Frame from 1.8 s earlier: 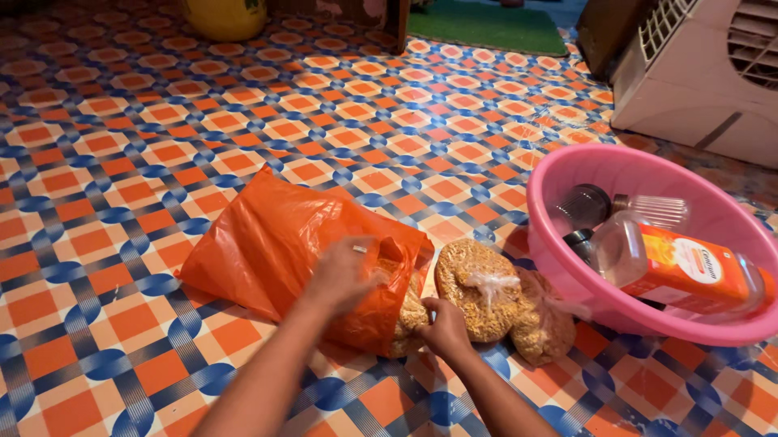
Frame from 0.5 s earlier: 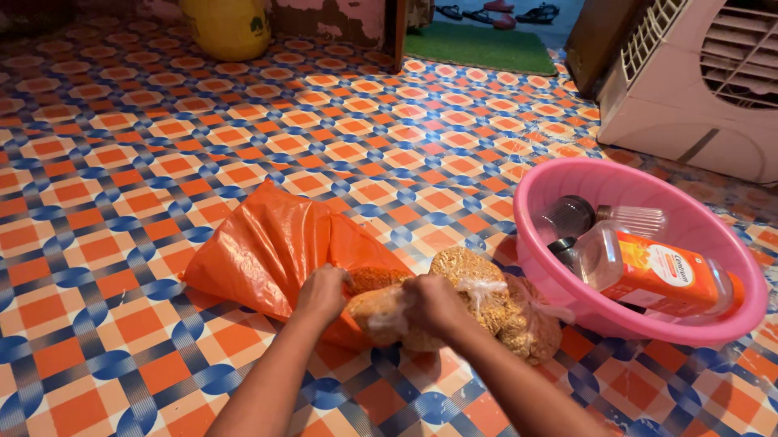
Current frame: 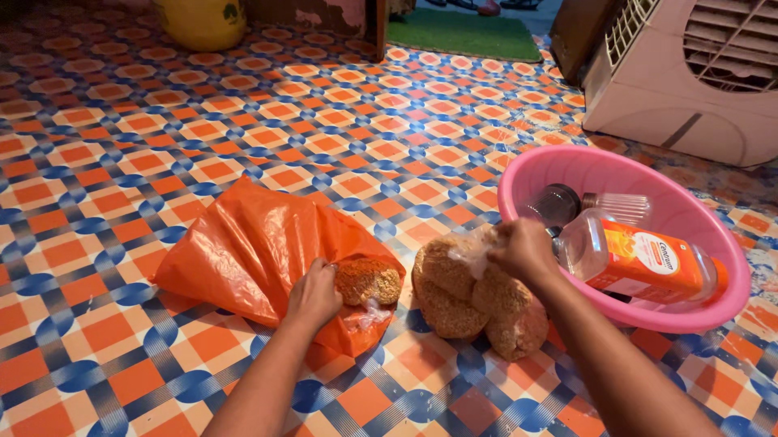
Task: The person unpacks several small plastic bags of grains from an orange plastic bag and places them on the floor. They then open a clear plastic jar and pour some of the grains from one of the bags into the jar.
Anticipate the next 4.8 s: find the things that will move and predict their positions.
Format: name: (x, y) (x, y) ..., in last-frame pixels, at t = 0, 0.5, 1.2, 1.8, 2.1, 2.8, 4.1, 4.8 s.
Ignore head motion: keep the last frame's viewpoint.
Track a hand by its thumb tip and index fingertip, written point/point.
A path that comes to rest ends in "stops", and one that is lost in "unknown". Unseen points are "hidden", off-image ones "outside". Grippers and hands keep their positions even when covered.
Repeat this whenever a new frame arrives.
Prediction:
orange plastic carrier bag: (267, 257) (273, 255) (270, 252) (272, 260) (255, 257) (285, 259) (283, 265) (273, 273)
large bag of yellow lentils: (474, 269) (472, 301) stops
small bag of yellow lentils: (368, 282) (364, 283) (363, 274) (418, 246) (411, 240) stops
small bag of speckled lentils: hidden hidden hidden hidden hidden hidden (449, 250) (462, 263)
left hand: (330, 288)/(333, 271) (326, 290)/(337, 265) (313, 297)/(322, 268) (284, 310)/(295, 272) (286, 274)/(287, 259) (199, 253)/(195, 199) (313, 236)/(278, 209) (166, 249)/(154, 237)
right hand: (493, 255)/(496, 233) (396, 297)/(381, 274) (377, 272)/(371, 261) (404, 264)/(393, 258) (321, 304)/(307, 294) (268, 261)/(275, 244) (446, 243)/(471, 222) (297, 314)/(304, 313)

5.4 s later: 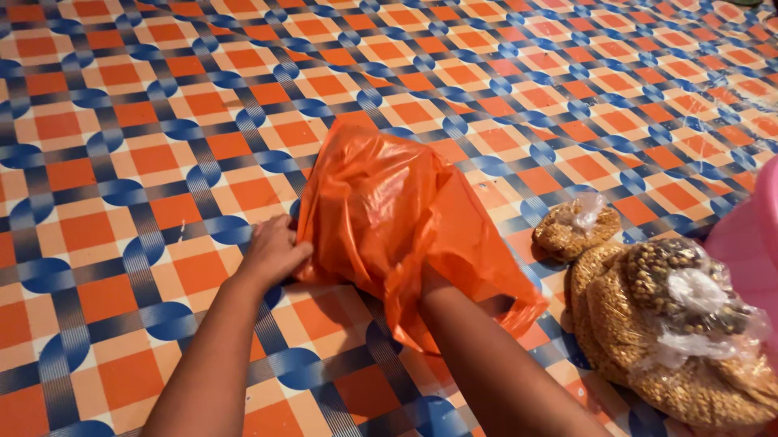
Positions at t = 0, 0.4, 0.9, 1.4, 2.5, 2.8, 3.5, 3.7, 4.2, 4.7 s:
orange plastic carrier bag: (399, 225) (399, 228) (401, 246) (396, 258) (357, 263) (352, 261) (352, 256) (357, 263) (350, 263) (344, 269)
bag of dark green grains: hidden hidden hidden hidden (464, 334) (567, 305) (535, 269) stops
small bag of red beans: hidden hidden hidden hidden hidden hidden hidden hidden (406, 307) (558, 231)
left hand: (309, 246)/(297, 243) (302, 255)/(292, 226) (296, 200)/(280, 236) (272, 191)/(262, 203) (419, 277)/(394, 240) (397, 266)/(382, 240) (375, 261)/(359, 228) (364, 260)/(348, 222) (333, 256)/(316, 232) (299, 243)/(280, 208)
right hand: (361, 232)/(366, 227) (375, 218)/(380, 211) (385, 234)/(390, 221) (445, 286)/(444, 264) (476, 328)/(478, 295) (594, 280)/(607, 247) (441, 310)/(428, 302) (400, 314)/(401, 296) (439, 297)/(433, 284) (589, 272)/(596, 247)

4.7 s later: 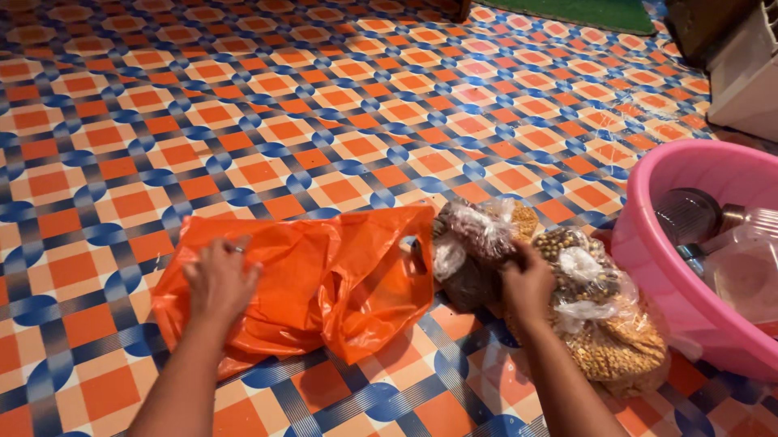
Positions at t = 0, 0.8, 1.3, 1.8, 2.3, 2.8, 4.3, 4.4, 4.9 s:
orange plastic carrier bag: (298, 285) (316, 283) (311, 256) (161, 301) (127, 316) stops
clear jar with orange label: (748, 279) (748, 279) (748, 279) (748, 279) (748, 279) (748, 279) (707, 245) (640, 250) (392, 282)
orange jar lid: hidden hidden hidden hidden hidden outside outside outside (481, 270)
pink plastic basin: (705, 255) (705, 255) (705, 255) (705, 255) (705, 255) outside outside stops
left hand: (259, 269)/(240, 240) (229, 253)/(219, 212) (292, 265)/(290, 221) (165, 292)/(150, 225) (281, 204)/(272, 142) (663, 290)/(720, 254) (631, 326)/(664, 211) (598, 330)/(628, 216) (376, 336)/(354, 248)
right hand: (509, 261)/(513, 240) (394, 288)/(385, 265) (296, 247)/(284, 231) (363, 253)/(373, 211) (616, 232)/(665, 191) (658, 309)/(675, 293) (672, 289)/(722, 191) (608, 292)/(639, 190) (440, 283)/(471, 216)

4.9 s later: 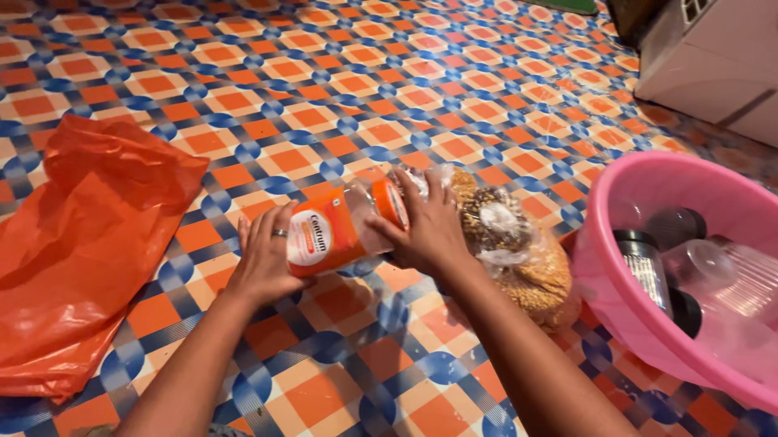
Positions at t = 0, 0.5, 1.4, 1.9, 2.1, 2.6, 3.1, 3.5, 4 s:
large bag of yellow lentils: (523, 269) (523, 269) (523, 269) (523, 269) (523, 269) (523, 269) (523, 269) (538, 250) (548, 241)
round bag of yellow lentils: hidden hidden hidden hidden hidden hidden hidden (471, 211) (486, 199)
bag of tan grains: (549, 316) (549, 316) (549, 316) (549, 316) (549, 316) (549, 316) (549, 316) (566, 301) (569, 295)
small bag of speckled lentils: (495, 218) (495, 218) (495, 218) (495, 218) (495, 218) (495, 218) (495, 218) (521, 196) (537, 186)
clear jar with orange label: (328, 231) (317, 247) (288, 258) (291, 238) (303, 239) (329, 222) (324, 223) (309, 228) (326, 229)
orange jar lid: (391, 204) (356, 209) (347, 251) (341, 232) (345, 255) (405, 230) (433, 279) (468, 248) (471, 235)
left hand: (317, 284)/(293, 202) (351, 285)/(319, 183) (328, 300)/(329, 210) (314, 287)/(318, 190) (309, 295)/(334, 199) (328, 271)/(337, 177) (323, 256)/(296, 170) (308, 259)/(284, 180) (324, 256)/(302, 177)
right hand: (368, 227)/(397, 168) (345, 218)/(382, 192) (345, 279)/(353, 216) (340, 261)/(365, 213) (378, 281)/(352, 223) (429, 254)/(407, 209) (435, 306)/(433, 248) (456, 274)/(471, 226) (467, 268)/(481, 213)

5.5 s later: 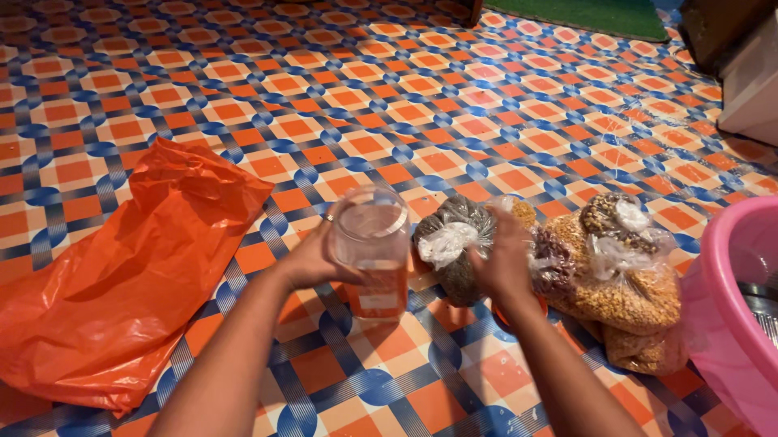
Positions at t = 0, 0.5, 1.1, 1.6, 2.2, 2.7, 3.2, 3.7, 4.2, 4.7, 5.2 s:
bag of dark green grains: (455, 246) (434, 292) (459, 379) (468, 339) (448, 290) (444, 280) (445, 281) (446, 286) (451, 284) stops
clear jar with orange label: (372, 255) (333, 246) (330, 233) stops
left hand: (362, 285)/(351, 198) (318, 281)/(313, 227) (403, 334)/(406, 324) (439, 330)/(440, 309) (441, 325)/(447, 311) (430, 329)/(439, 321) (439, 323)/(447, 312) (444, 346)/(432, 326) (437, 340)/(445, 317) (433, 327)/(448, 312) (442, 341)/(439, 320)
right hand: (469, 247)/(492, 208) (442, 304)/(446, 276) (456, 341)/(463, 317) (456, 338)/(465, 316) (453, 323)/(457, 310) (453, 324)/(454, 324) (452, 333)/(457, 324) (458, 323)/(457, 318) (462, 311)/(461, 310) (450, 326)/(454, 316) (457, 313)/(455, 319)

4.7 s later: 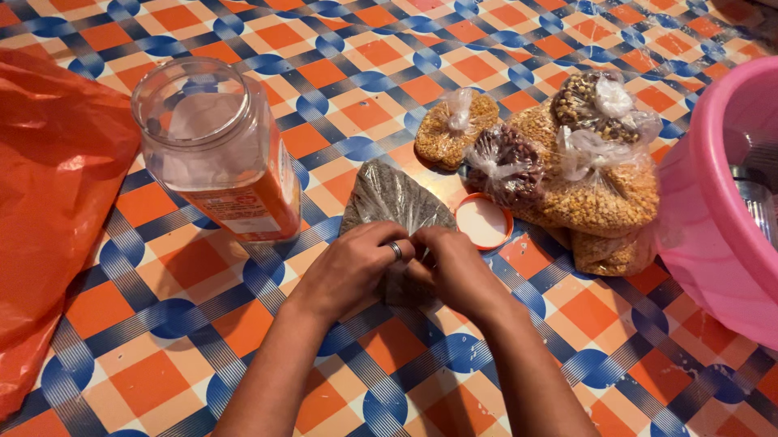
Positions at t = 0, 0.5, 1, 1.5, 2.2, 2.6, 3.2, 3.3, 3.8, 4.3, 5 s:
bag of dark green grains: (396, 218) (397, 220) (404, 222) (400, 221) (408, 231) stops
left hand: (389, 268)/(405, 249) (401, 284)/(396, 257) (378, 264)/(392, 239) (380, 263)/(394, 244) (414, 249)/(397, 231) (394, 218)/(385, 179) (401, 247)/(397, 233) (408, 234)/(411, 224) (416, 238)/(407, 205) (348, 199)/(338, 197) (357, 220)/(327, 133)
right hand: (411, 263)/(416, 249) (420, 243)/(418, 251) (430, 271)/(434, 272) (416, 263)/(413, 245) (471, 215)/(469, 222) (433, 259)/(427, 278) (431, 237)/(425, 214) (433, 251)/(423, 206) (430, 245)/(449, 235) (562, 188)/(564, 172) (489, 247)/(503, 215)

